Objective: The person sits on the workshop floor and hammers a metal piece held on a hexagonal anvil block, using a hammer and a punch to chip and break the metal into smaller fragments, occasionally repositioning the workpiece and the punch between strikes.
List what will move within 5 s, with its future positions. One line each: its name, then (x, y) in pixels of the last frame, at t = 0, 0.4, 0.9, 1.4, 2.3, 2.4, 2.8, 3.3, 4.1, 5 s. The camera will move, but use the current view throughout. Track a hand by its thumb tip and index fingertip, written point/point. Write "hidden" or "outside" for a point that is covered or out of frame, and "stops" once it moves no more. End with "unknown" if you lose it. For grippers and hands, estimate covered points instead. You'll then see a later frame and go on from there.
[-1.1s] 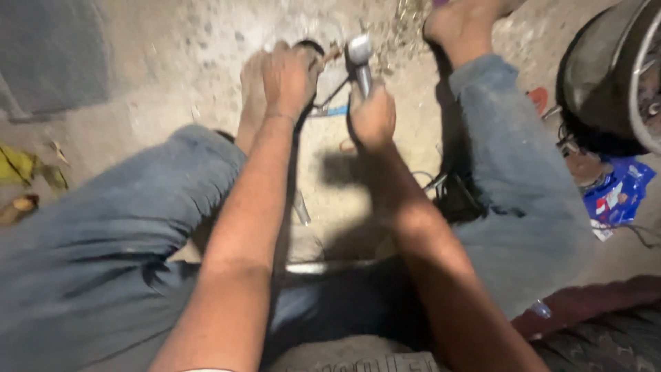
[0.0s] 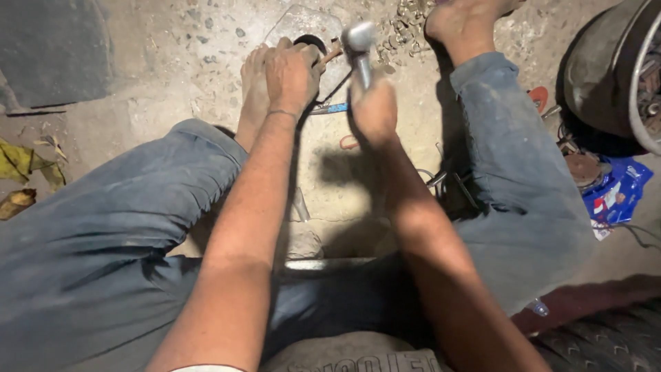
steel hammer: (362, 60) (404, 33) (409, 29) (382, 65) (371, 63) (381, 54) (365, 65) (359, 63) (394, 36) (360, 65)
right hand: (359, 66)/(371, 56) (378, 42)/(403, 31) (385, 42)/(398, 49) (365, 80)/(372, 82) (357, 76)/(365, 77) (364, 69)/(373, 70) (352, 79)/(359, 82) (350, 75)/(363, 76) (377, 56)/(385, 58) (357, 68)/(363, 72)

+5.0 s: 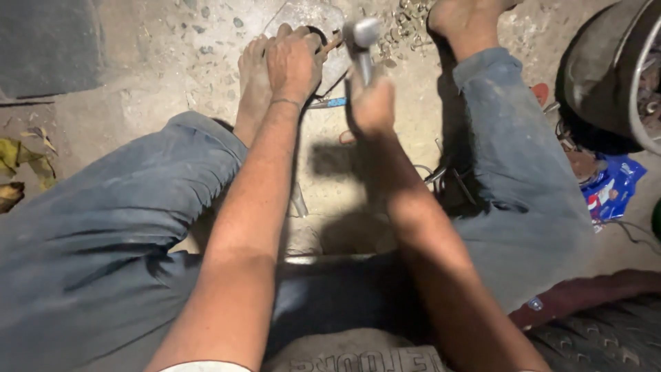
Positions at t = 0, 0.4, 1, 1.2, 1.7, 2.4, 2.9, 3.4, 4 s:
steel hammer: (362, 58) (443, 20) (398, 40) (393, 45) (374, 50) (375, 60) (370, 83) (361, 102) (371, 125)
small copper-coloured metal piece: (332, 44) (330, 43) (331, 41) (331, 39) (334, 43) (333, 40) (330, 30) (328, 24) hidden
left hand: (322, 53)/(317, 50) (322, 51)/(317, 48) (321, 49)/(315, 51) (320, 43)/(315, 46) (327, 49)/(320, 50) (328, 43)/(319, 47) (324, 36)/(315, 41) (331, 30)/(328, 31) (366, 81)/(366, 67)
right hand: (360, 60)/(365, 65) (398, 34)/(412, 27) (380, 50)/(378, 63) (378, 51)/(378, 62) (362, 61)/(370, 68) (362, 71)/(368, 80) (351, 83)/(353, 92) (361, 102)/(375, 102) (394, 69)/(391, 63)

